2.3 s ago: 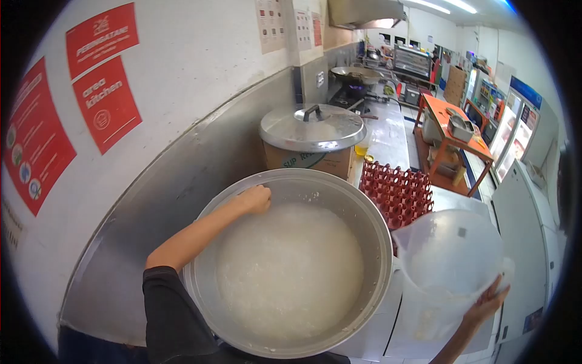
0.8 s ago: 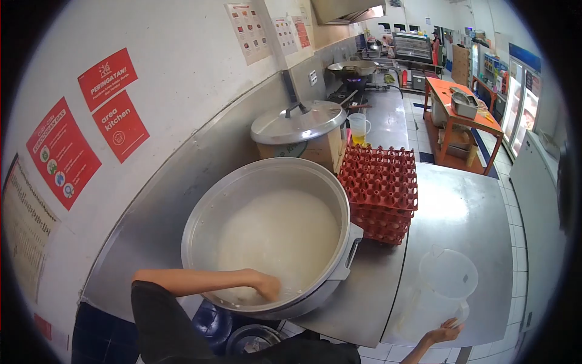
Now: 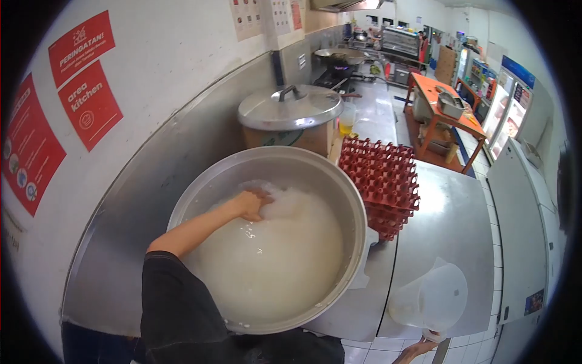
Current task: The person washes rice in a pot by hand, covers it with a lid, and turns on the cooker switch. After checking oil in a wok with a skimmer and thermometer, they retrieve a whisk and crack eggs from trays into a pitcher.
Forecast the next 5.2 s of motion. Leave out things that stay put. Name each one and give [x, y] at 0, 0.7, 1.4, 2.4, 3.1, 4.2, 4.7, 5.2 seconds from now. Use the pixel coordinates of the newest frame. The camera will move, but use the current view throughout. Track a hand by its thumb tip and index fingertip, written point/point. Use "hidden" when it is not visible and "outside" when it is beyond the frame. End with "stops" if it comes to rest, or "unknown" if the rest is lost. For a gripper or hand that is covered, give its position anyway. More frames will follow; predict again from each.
left hand: [261, 220]/[272, 200] [255, 310]/[255, 295] [295, 231]/[315, 222] [238, 311]/[232, 301] [301, 235]/[320, 230] unknown
right hand: [438, 342]/[431, 338] outside [372, 358]/[368, 361] [379, 361]/[376, 363] [365, 356]/[362, 358] unknown

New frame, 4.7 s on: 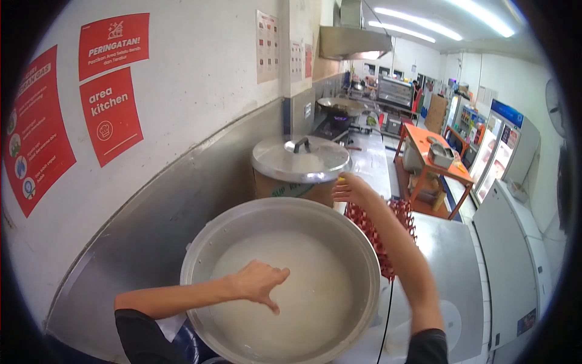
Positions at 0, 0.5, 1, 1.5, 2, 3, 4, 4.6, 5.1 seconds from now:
large metal lid with black handle: [300, 157] [299, 148] [303, 115] [332, 206] [282, 266] [273, 295] stops
left hand: [284, 306]/[276, 284] [268, 291]/[269, 278] [271, 252]/[279, 239] [335, 167]/[316, 148] [279, 235]/[270, 224] [221, 361]/[223, 360] [252, 355]/[245, 355] [248, 351]/[256, 354] [247, 353]/[255, 358]
right hand: [341, 173]/[339, 183] [320, 144]/[319, 146] [336, 118]/[337, 120] [421, 212]/[408, 202] outside/[380, 363] [385, 314]/[383, 296] [368, 317]/[368, 298] [393, 282]/[398, 274] [400, 278]/[405, 266]

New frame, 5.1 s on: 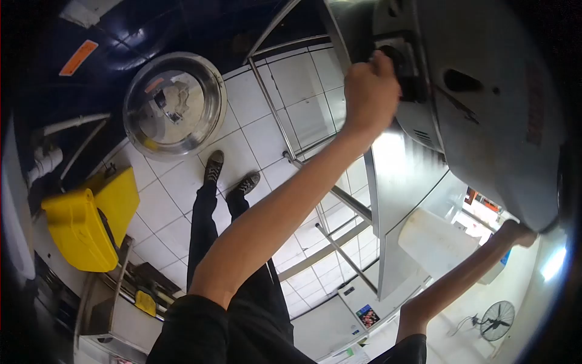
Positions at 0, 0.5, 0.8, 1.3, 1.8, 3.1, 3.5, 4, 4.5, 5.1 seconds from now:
black rice cooker knob: [391, 62] [388, 59] [392, 58] [386, 61] [384, 63] [388, 63] [383, 61] [408, 72] [370, 52] hidden
left hand: [382, 59]/[387, 82] [386, 65]/[374, 71] [385, 74]/[368, 56] [389, 59]/[381, 85] [390, 75]/[366, 94] [385, 83]/[370, 59] [391, 80]/[375, 47] [397, 87]/[387, 62] [223, 181]/[219, 174] [298, 266]/[303, 257]
right hand: [535, 217]/[536, 214] [485, 277]/[492, 264] [405, 257]/[401, 245] [393, 120]/[377, 112] [402, 92]/[380, 81] [394, 154]/[382, 173] [394, 154]/[383, 173] [393, 155]/[383, 173] [386, 157]/[381, 165] [297, 319]/[293, 320]

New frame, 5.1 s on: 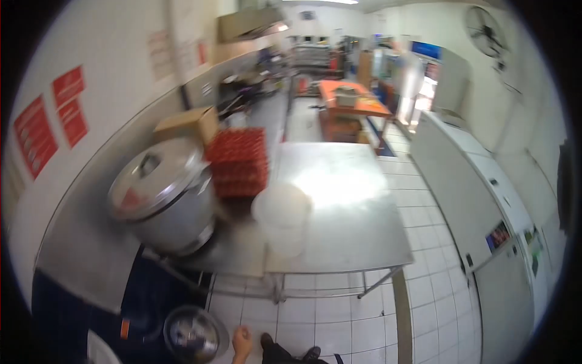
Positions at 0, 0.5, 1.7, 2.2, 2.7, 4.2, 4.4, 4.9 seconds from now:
large translucent plastic pitcher: [283, 218] [301, 199] [290, 163] stops
left hand: [248, 334]/[243, 328] [321, 201]/[316, 200] [413, 205]/[411, 206] unknown
right hand: [377, 362]/outside [415, 311]/[412, 313] [445, 193]/[445, 196] unknown

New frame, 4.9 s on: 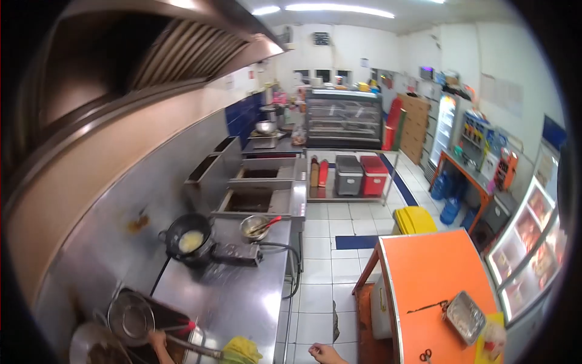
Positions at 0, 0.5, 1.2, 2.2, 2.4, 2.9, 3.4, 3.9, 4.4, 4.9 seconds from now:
wire mesh skimmer: [136, 320] [130, 318] [114, 312] outside outside hidden hidden hidden hidden outside

